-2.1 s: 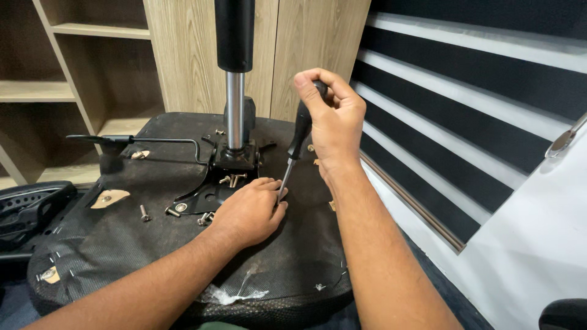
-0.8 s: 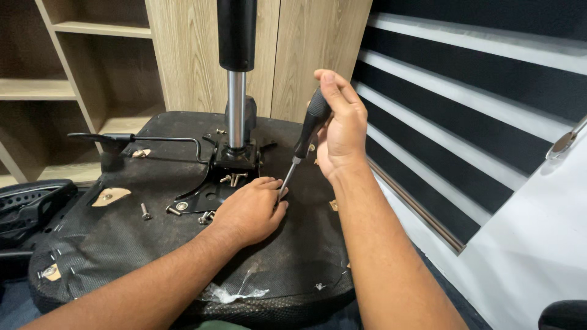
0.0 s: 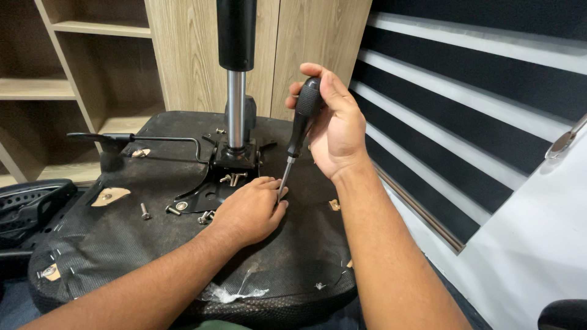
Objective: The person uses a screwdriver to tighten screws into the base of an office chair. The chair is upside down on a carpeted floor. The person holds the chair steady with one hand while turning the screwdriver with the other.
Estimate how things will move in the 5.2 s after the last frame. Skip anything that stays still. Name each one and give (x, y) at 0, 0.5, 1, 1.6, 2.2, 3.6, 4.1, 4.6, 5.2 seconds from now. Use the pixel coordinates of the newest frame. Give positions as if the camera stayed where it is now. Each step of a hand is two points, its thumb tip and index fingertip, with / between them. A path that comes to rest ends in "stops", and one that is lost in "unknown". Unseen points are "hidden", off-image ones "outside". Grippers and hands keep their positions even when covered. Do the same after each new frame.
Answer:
right hand: (328, 73)/(305, 70) (329, 73)/(309, 69) (315, 71)/(310, 73) (298, 76)/(299, 76) (300, 75)/(303, 82) (331, 76)/(314, 73) (301, 76)/(299, 80) (300, 67)/(292, 74) (344, 68)/(315, 78)

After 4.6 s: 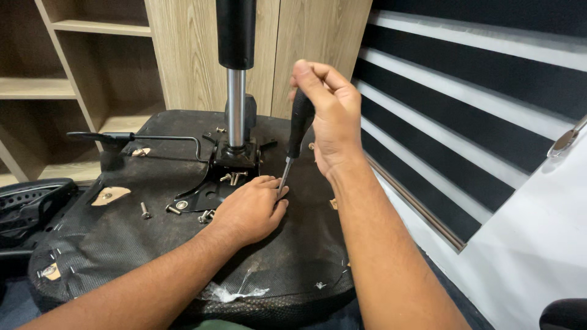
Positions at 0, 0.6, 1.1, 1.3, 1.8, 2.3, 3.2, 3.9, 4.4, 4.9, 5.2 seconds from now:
black-handled screwdriver: (295, 139) (301, 139) (301, 140) (305, 140) (294, 145) (308, 138) (305, 141) (301, 138) (299, 139) (300, 138) (305, 140)
right hand: (300, 65)/(292, 73) (344, 66)/(315, 76) (337, 68)/(316, 73) (324, 68)/(318, 70) (324, 78)/(300, 81) (329, 69)/(316, 70) (338, 68)/(310, 80) (324, 75)/(310, 71) (316, 76)/(308, 72) (326, 82)/(315, 66) (323, 78)/(320, 72)

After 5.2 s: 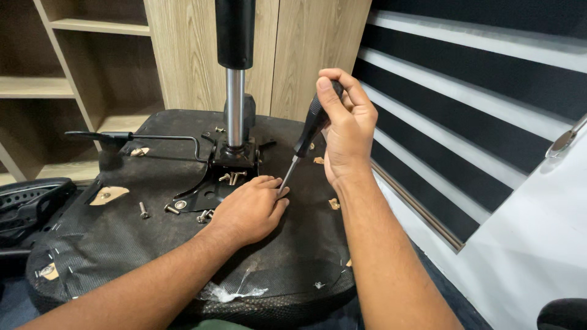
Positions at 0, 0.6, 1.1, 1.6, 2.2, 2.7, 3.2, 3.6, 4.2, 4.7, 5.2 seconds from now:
right hand: (323, 78)/(320, 71) (320, 81)/(320, 82) (327, 83)/(313, 75) (346, 85)/(329, 75) (343, 90)/(326, 80) (348, 91)/(330, 80) (311, 87)/(309, 79) (315, 89)/(310, 78) (331, 83)/(319, 74) (327, 96)/(328, 73) (310, 95)/(324, 74)

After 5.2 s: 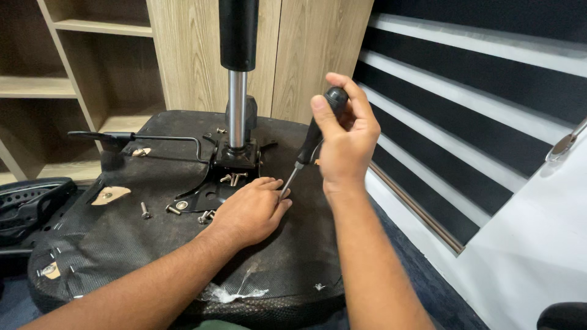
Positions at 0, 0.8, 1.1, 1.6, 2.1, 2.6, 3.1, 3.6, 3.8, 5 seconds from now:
right hand: (313, 97)/(327, 77) (328, 82)/(309, 69) (311, 88)/(318, 81) (331, 82)/(328, 79) (342, 84)/(322, 79) (341, 87)/(320, 79) (350, 85)/(327, 81) (335, 84)/(322, 79) (348, 80)/(324, 79) (338, 82)/(310, 80)

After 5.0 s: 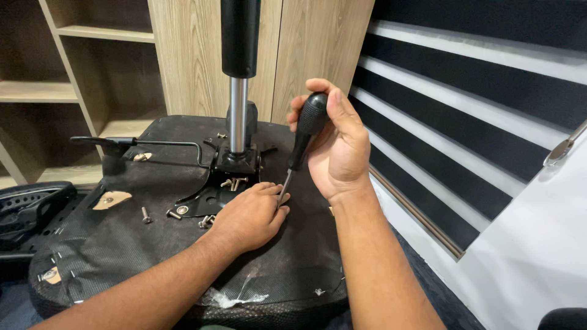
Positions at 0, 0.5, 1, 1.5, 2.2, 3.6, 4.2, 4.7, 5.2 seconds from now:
right hand: (337, 88)/(309, 86) (341, 88)/(317, 90) (337, 85)/(333, 89) (330, 89)/(323, 89) (308, 97)/(301, 85) (297, 112)/(310, 93) (299, 120)/(316, 100) (315, 110)/(313, 93) (287, 114)/(301, 97)

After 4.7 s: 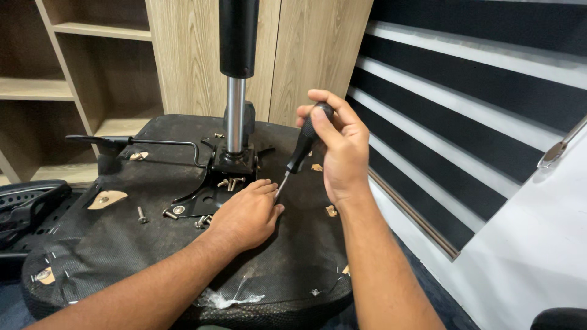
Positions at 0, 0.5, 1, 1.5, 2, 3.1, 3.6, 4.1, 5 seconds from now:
left hand: (281, 209)/(275, 193) (284, 211)/(276, 194) (283, 210)/(277, 192) (284, 211)/(277, 192) (284, 211)/(278, 191) (282, 210)/(277, 194) (282, 209)/(278, 194) (283, 210)/(280, 194) (289, 222)/(276, 191)
right hand: (313, 110)/(311, 94) (284, 115)/(299, 97) (314, 108)/(310, 94) (328, 105)/(312, 96) (316, 109)/(300, 97) (316, 103)/(309, 100) (313, 103)/(310, 101) (340, 108)/(322, 107) (306, 104)/(303, 103)

